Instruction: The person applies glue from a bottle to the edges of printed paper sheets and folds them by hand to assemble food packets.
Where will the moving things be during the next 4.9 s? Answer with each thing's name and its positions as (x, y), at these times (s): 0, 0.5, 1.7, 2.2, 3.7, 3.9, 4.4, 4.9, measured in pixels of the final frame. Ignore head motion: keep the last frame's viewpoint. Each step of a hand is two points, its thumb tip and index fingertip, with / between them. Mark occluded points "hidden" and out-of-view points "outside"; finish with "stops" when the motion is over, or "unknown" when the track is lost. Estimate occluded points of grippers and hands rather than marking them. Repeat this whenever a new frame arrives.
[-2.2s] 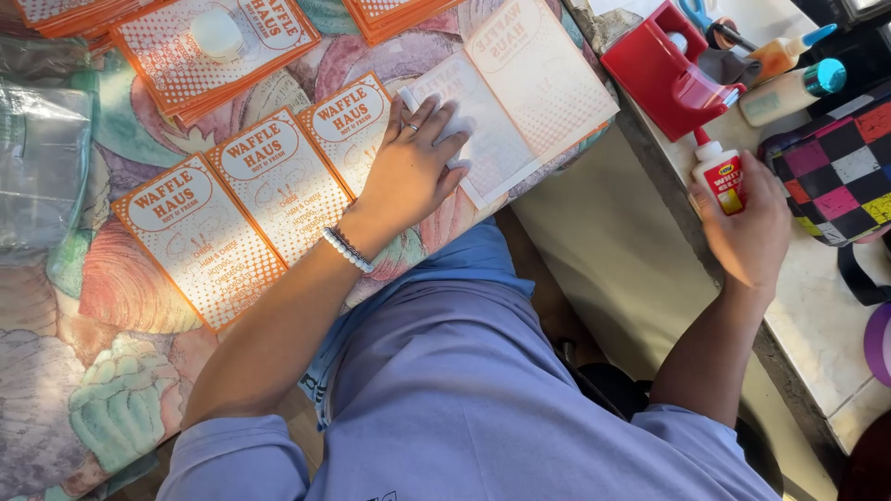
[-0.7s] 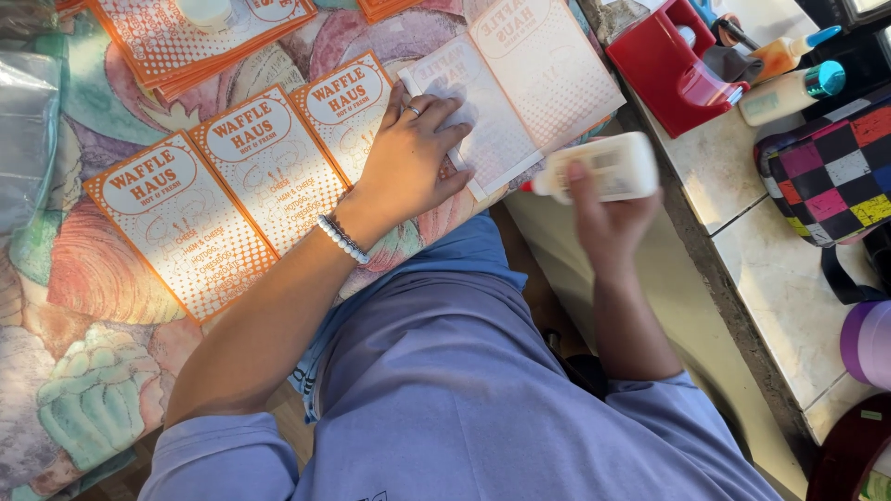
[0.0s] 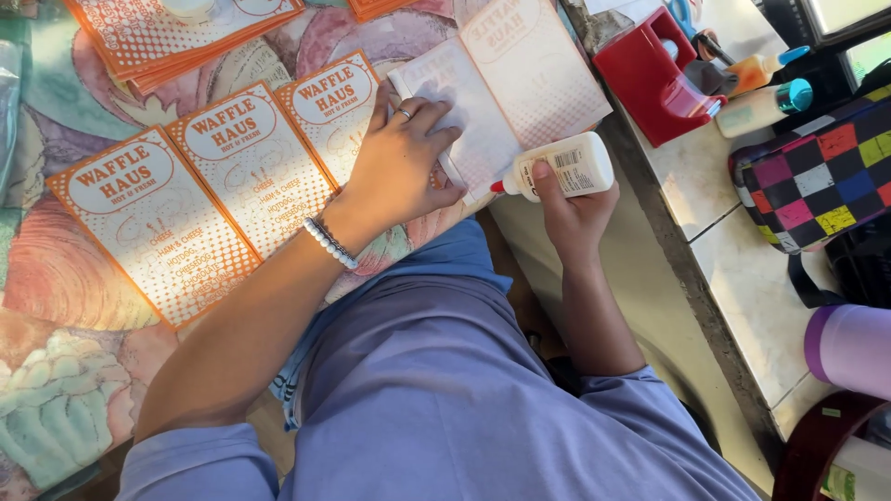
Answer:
white glue bottle with red tip: (561, 168) (566, 164) (545, 171) (535, 177) (582, 151) (568, 162) (604, 142) (685, 168)
left hand: (460, 191)/(458, 133) (460, 194)/(457, 134) (457, 193)/(453, 136) (457, 193)/(453, 140) (463, 190)/(452, 140) (462, 191)/(453, 140) (459, 191)/(458, 124) (475, 76)/(462, 60)
right hand: (541, 164)/(550, 157) (546, 160)/(558, 148) (512, 168)/(531, 166) (501, 176)/(517, 171) (556, 140)/(579, 128) (546, 153)/(572, 135) (578, 131)/(605, 117) (674, 158)/(689, 144)

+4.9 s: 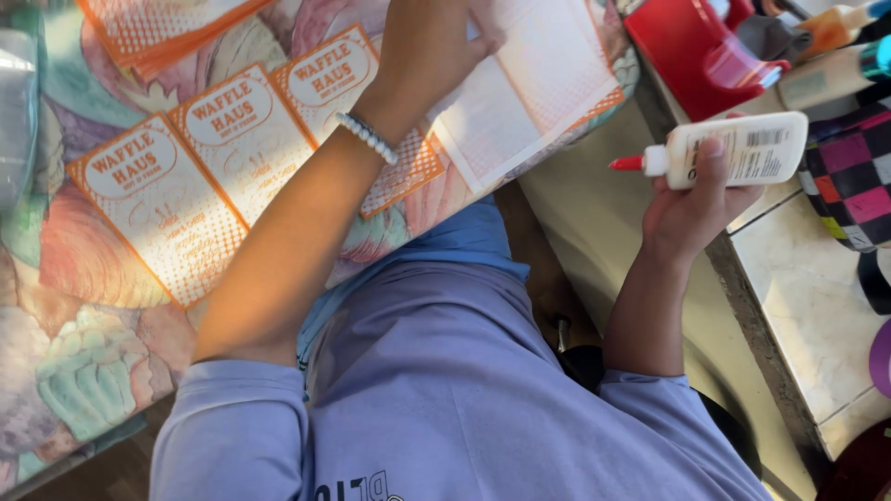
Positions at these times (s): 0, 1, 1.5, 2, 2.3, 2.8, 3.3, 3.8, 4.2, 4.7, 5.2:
white glue bottle with red tip: (727, 152) (652, 153) (548, 148) (525, 140) (513, 154) (527, 154) (560, 129) (583, 116) (618, 85) (637, 74) (805, 125)
orange and white Waffle Haus sheet: (515, 81) (484, 109) (476, 88) (482, 86) (478, 85) (480, 86) (479, 86) (478, 87) (478, 88) (479, 88) (479, 104)
left hand: (490, 49)/(475, 32) (418, 137)/(418, 108) (441, 161)/(414, 100) (445, 165)/(413, 105) (445, 166)/(412, 105) (444, 165)/(412, 105) (445, 165)/(412, 104) (441, 166)/(411, 96) (444, 168)/(413, 95) (443, 167)/(412, 93) (444, 183)/(422, 144)
right hand: (714, 141)/(735, 123) (625, 146)/(652, 119) (516, 146)/(529, 130) (495, 139)/(508, 123) (485, 152)/(508, 129) (504, 143)/(531, 125) (536, 121)/(562, 101) (557, 101)/(586, 90) (594, 71)/(616, 59) (612, 60)/(632, 52) (785, 111)/(806, 91)

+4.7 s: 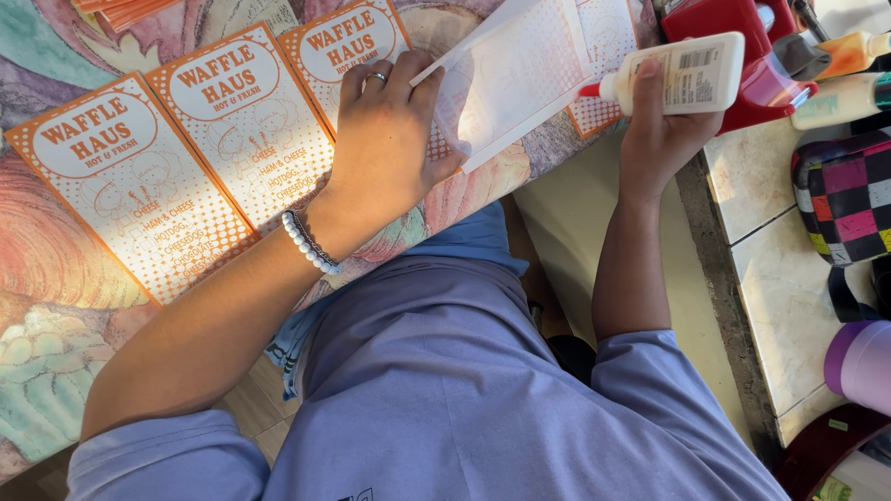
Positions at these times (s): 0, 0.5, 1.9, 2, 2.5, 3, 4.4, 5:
white glue bottle with red tip: (675, 78) (828, 147) (769, 178) stops
orange and white Waffle Haus sheet: (510, 75) (511, 94) (542, 167) (536, 177) (534, 205) (531, 210) (537, 193) (524, 186)
left hand: (459, 157)/(435, 74) (463, 177)/(445, 133) (515, 173)/(497, 126) (499, 153)/(484, 117) (485, 162)/(479, 155) (472, 169)/(470, 151) (445, 172)/(438, 171) (430, 165)/(432, 160)
right hand: (653, 61)/(674, 54) (814, 131)/(830, 112) (558, 132)/(726, 53) (550, 140)/(724, 55) (583, 147)/(723, 59) (575, 133)/(651, 58) (624, 145)/(725, 78) (592, 127)/(626, 101)

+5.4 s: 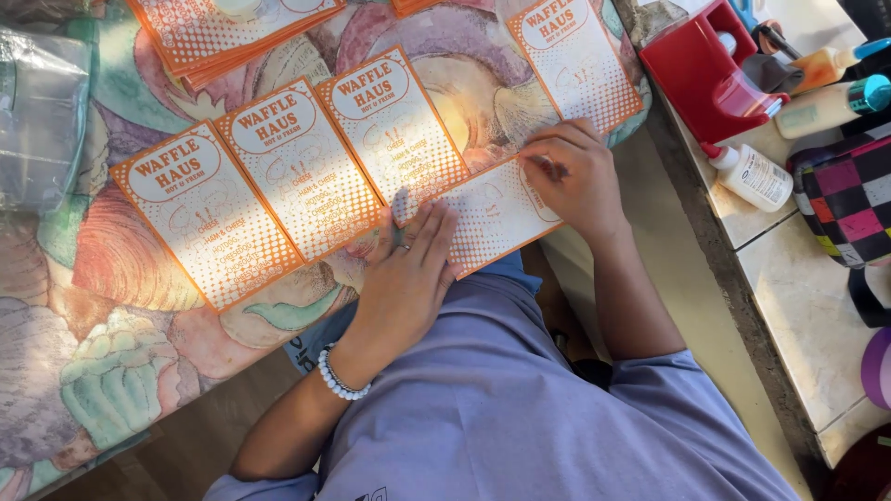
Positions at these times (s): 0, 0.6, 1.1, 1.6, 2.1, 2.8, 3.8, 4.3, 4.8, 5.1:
orange and white Waffle Haus sheet: (496, 213) (494, 209) (502, 207) (567, 157) (568, 55) (580, 60) stops
orange and white Waffle Haus sheet: (393, 134) (393, 134) (393, 134) (393, 134) (384, 126) (401, 117) (482, 94) (472, 107) (463, 97) (470, 101)
left hand: (462, 260)/(457, 210) (473, 270)/(463, 213) (475, 268)/(461, 212) (467, 267)/(464, 216) (412, 199)/(421, 190) (434, 181)/(459, 155) (425, 167)/(412, 120) (435, 189)/(459, 153) (437, 185)/(458, 150) (436, 185)/(464, 145)
right hand: (520, 162)/(521, 153) (538, 180)/(535, 135) (566, 173)/(571, 130) (586, 155)/(625, 86) (594, 28)/outside (480, 134)/(487, 101) (503, 120)/(542, 48) (607, 75)/(625, 57) (722, 176)/(779, 138) (723, 201)/(766, 165)

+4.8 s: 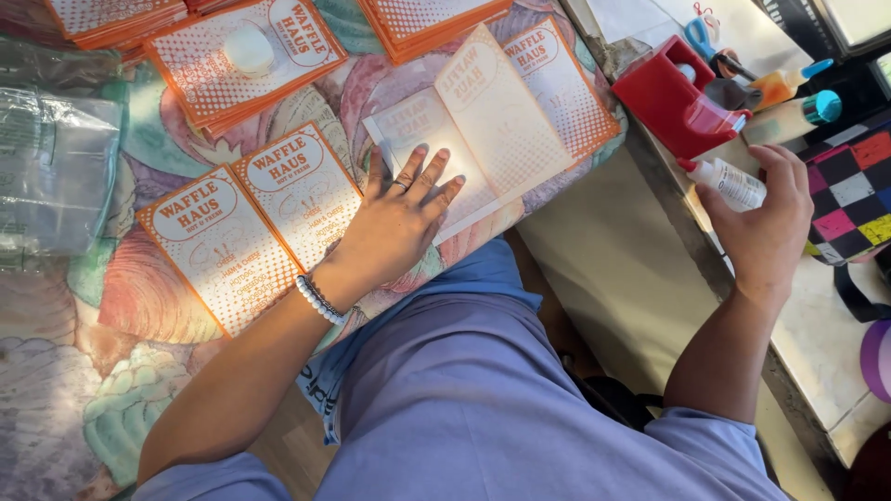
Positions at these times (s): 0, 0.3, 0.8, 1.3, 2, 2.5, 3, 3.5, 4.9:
white glue bottle with red tip: (732, 185) (729, 189) (743, 209) (640, 195) (508, 212) (521, 207) (517, 213) (533, 208) (554, 197)
left hand: (443, 214)/(461, 181) (442, 214)/(466, 176) (443, 216)/(461, 181) (443, 218)/(451, 191) (437, 235)/(447, 193) stops
right hand: (705, 190)/(751, 152) (709, 213)/(744, 178) (747, 224)/(754, 204) (649, 195)/(629, 186) (484, 218)/(494, 208) (499, 207)/(511, 212) (495, 212)/(505, 219) (514, 208)/(536, 209) (543, 183)/(553, 184)

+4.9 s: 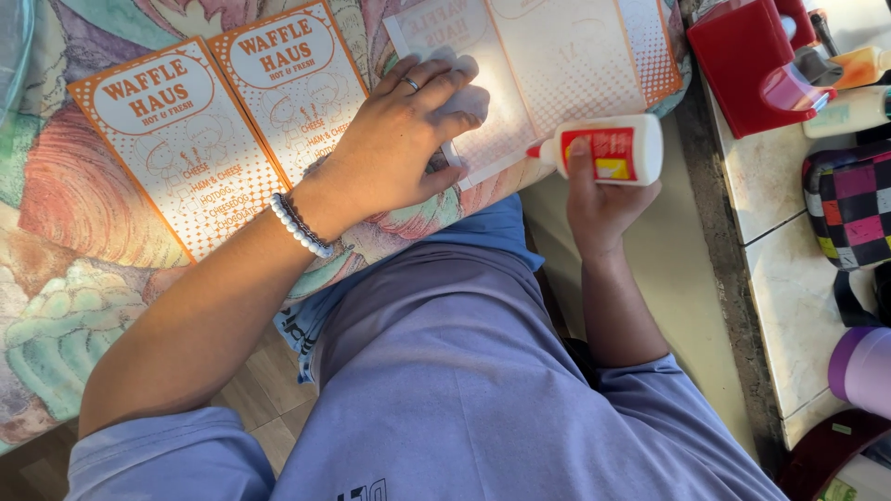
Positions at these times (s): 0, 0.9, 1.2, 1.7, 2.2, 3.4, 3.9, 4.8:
white glue bottle with red tip: (604, 150) (680, 140) (675, 135) (650, 138) (631, 139) (585, 144) (631, 119) (650, 108)
orange and white Waffle Haus sheet: (512, 64) (488, 50) (474, 37) (469, 57) stops
left hand: (461, 175)/(475, 121) (442, 138)/(458, 100) (461, 146)/(469, 100) (468, 156)/(483, 132) (453, 168)/(464, 129) (453, 181)/(467, 101) stops
right hand: (590, 132)/(600, 135) (673, 129)/(683, 119) (668, 127)/(677, 119) (637, 126)/(650, 119) (608, 134)/(619, 124) (560, 140)/(579, 122) (605, 110)/(616, 108) (629, 96)/(643, 94)

